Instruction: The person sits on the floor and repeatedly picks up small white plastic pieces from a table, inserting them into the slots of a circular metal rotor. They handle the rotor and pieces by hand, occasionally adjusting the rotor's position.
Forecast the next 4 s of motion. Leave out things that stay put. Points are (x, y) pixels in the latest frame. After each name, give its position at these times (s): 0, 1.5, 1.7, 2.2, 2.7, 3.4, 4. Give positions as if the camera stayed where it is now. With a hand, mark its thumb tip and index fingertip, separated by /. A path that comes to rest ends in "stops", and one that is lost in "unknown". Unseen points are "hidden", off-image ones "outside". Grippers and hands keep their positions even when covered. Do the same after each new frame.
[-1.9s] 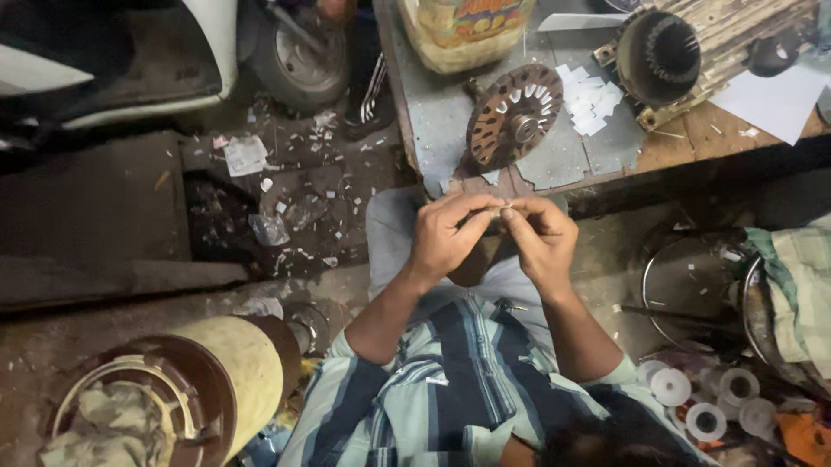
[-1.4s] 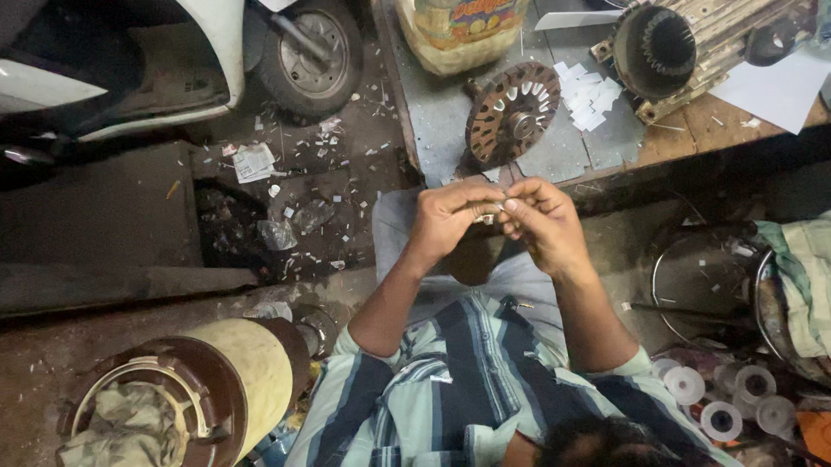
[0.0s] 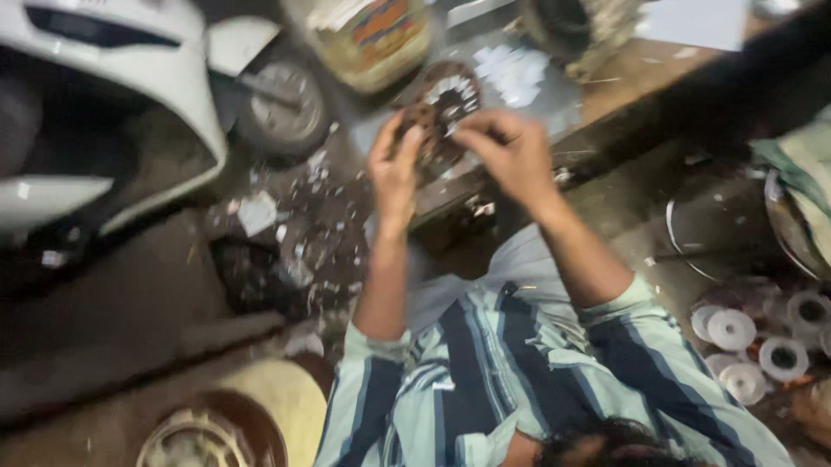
slotted circular metal rotor with shaft: (441, 114) (436, 132) (436, 128) (441, 116) (447, 117) (446, 109) (458, 105)
small white plastic piece: hidden hidden hidden hidden hidden (570, 80) (484, 172)
left hand: (418, 133)/(408, 108) (414, 136)/(421, 111) (413, 135)/(418, 109) (413, 136)/(412, 108) (413, 143)/(410, 117) (416, 142)/(384, 107) (477, 178)/(478, 165)
right hand: (462, 137)/(463, 129) (437, 103)/(428, 88) (437, 106)/(427, 89) (443, 110)/(427, 86) (539, 100)/(547, 77) (573, 80)/(586, 61) (494, 177)/(496, 157)

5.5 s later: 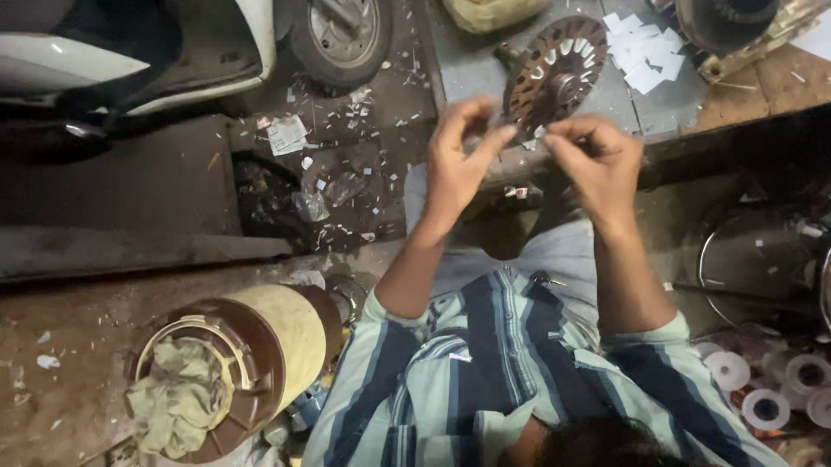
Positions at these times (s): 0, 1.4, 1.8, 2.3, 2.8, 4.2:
slotted circular metal rotor with shaft: (556, 75) (557, 77) (569, 67) (542, 82) (543, 64) (575, 107)
left hand: (515, 136)/(500, 105) (522, 84)/(536, 57) (527, 83)/(537, 56) (514, 84)/(524, 59) (505, 84)/(514, 55) (546, 145)/(538, 112)
right hand: (551, 140)/(553, 132) (539, 74)/(553, 68) (556, 75)/(561, 45) (561, 64)/(546, 35) (518, 104)/(534, 63) (604, 90)/(595, 71)

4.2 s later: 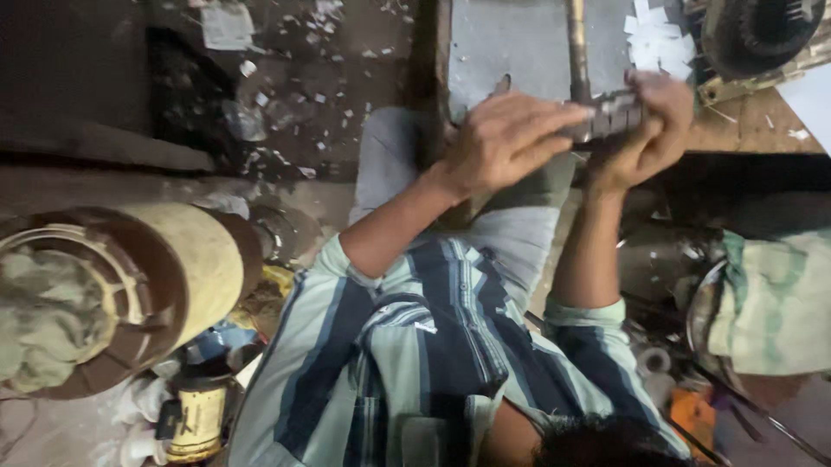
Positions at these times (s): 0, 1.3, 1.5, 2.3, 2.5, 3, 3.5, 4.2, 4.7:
slotted circular metal rotor with shaft: (600, 119) (586, 152) (583, 153) (592, 121) (568, 66) (561, 43) (558, 44) (563, 45) (567, 47)
left hand: (565, 151)/(575, 113) (569, 199)/(585, 173) (571, 196)/(585, 171) (567, 148)/(574, 109) (563, 90)/(555, 51) (545, 76)/(540, 32) stops
right hand: (650, 113)/(641, 88) (625, 206)/(624, 170) (628, 205)/(625, 170) (643, 124)/(631, 97) (627, 46)/(613, 25) (561, 45)/outside (555, 58)/(598, 22) (554, 83)/(568, 51) (557, 85)/(560, 59)

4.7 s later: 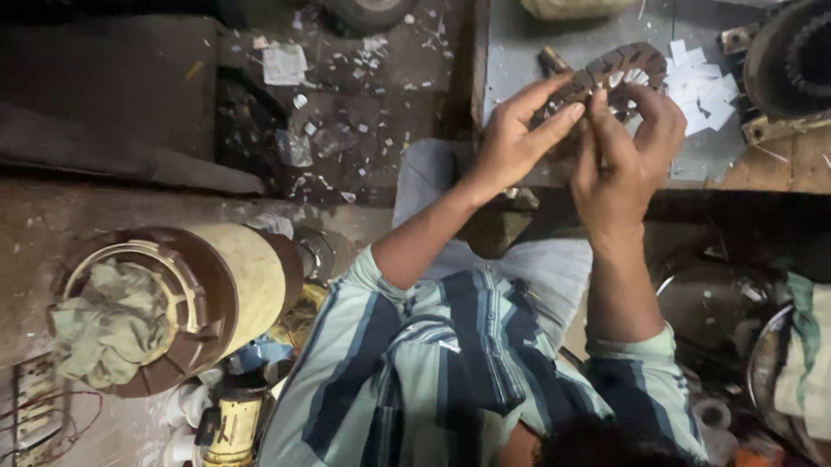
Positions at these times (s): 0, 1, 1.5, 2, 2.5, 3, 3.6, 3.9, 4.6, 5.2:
slotted circular metal rotor with shaft: (604, 91) (595, 101) (613, 108) (606, 114) (609, 115) (609, 118) (611, 115) (610, 115) (622, 112) (622, 112)
small white plastic piece: hidden hidden hidden hidden hidden hidden hidden hidden (622, 182) (600, 200)
left hand: (576, 113)/(577, 74) (572, 122)/(571, 81) (581, 132)/(581, 89) (566, 129)/(566, 93) (566, 130)/(566, 95) (566, 130)/(566, 95) (568, 128)/(567, 93) (568, 128)/(568, 93) (582, 169)/(587, 151) (594, 202)/(606, 191)
right hand: (592, 127)/(595, 103) (579, 134)/(592, 113) (597, 143)/(619, 117) (716, 147)/(729, 133) (701, 150)/(722, 143) (693, 140)/(711, 134) (684, 141)/(711, 132) (686, 144)/(720, 131) (641, 188)/(653, 188) (595, 202)/(600, 200)

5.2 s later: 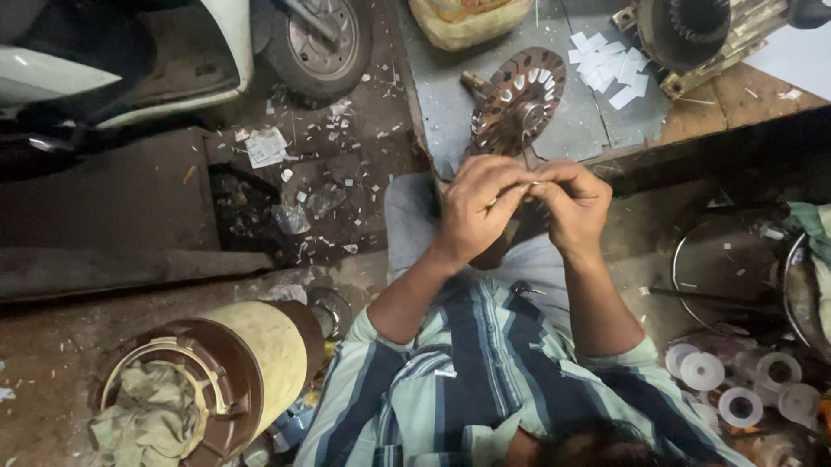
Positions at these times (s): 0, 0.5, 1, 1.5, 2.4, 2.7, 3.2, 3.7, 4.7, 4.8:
slotted circular metal rotor with shaft: (518, 104) (518, 104) (518, 104) (518, 104) (521, 89) (519, 87) (520, 87) (516, 91) stops
small white plastic piece: (532, 182) (532, 174) (534, 188) (530, 170) (490, 88) (487, 88) (489, 88) hidden hidden hidden
left hand: (521, 187)/(525, 174) (520, 181)/(521, 170) (526, 191)/(534, 174) (501, 171)/(501, 155) (491, 105)/(494, 80) (491, 105)/(497, 81) (490, 104)/(498, 80) (488, 104)/(497, 77) (486, 105)/(490, 79) (487, 105)/(490, 79)
right hand: (535, 184)/(539, 180) (540, 180)/(542, 172) (548, 182)/(552, 173) (540, 176)/(544, 167) (512, 93)/(523, 90) (511, 98)/(516, 94) (512, 98)/(514, 90) (531, 90)/(528, 56) (515, 103)/(513, 79) (516, 105)/(509, 86)

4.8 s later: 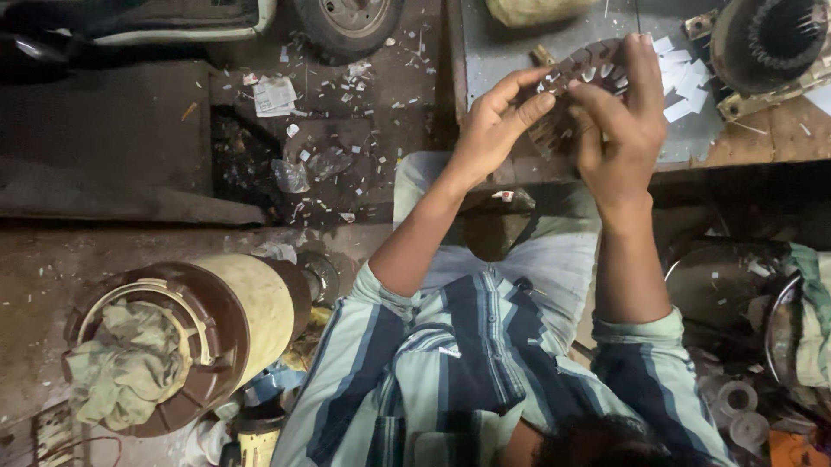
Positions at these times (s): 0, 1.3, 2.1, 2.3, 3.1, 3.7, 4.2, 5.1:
slotted circular metal rotor with shaft: (582, 91) (572, 90) (592, 158) (592, 162) (585, 149) (553, 95) (556, 95) (571, 93)
left hand: (548, 101)/(554, 74) (545, 106)/(551, 74) (570, 211)/(565, 175) (570, 219)/(574, 181) (564, 198)/(546, 123) (532, 132)/(525, 83) (536, 136)/(537, 86) (530, 134)/(528, 85)
right hand: (577, 106)/(577, 85) (580, 84)/(605, 48) (638, 181)/(649, 176) (635, 191)/(649, 186) (633, 160)/(648, 150) (571, 72)/(586, 37) (554, 93)/(587, 41) (590, 101)/(631, 47)

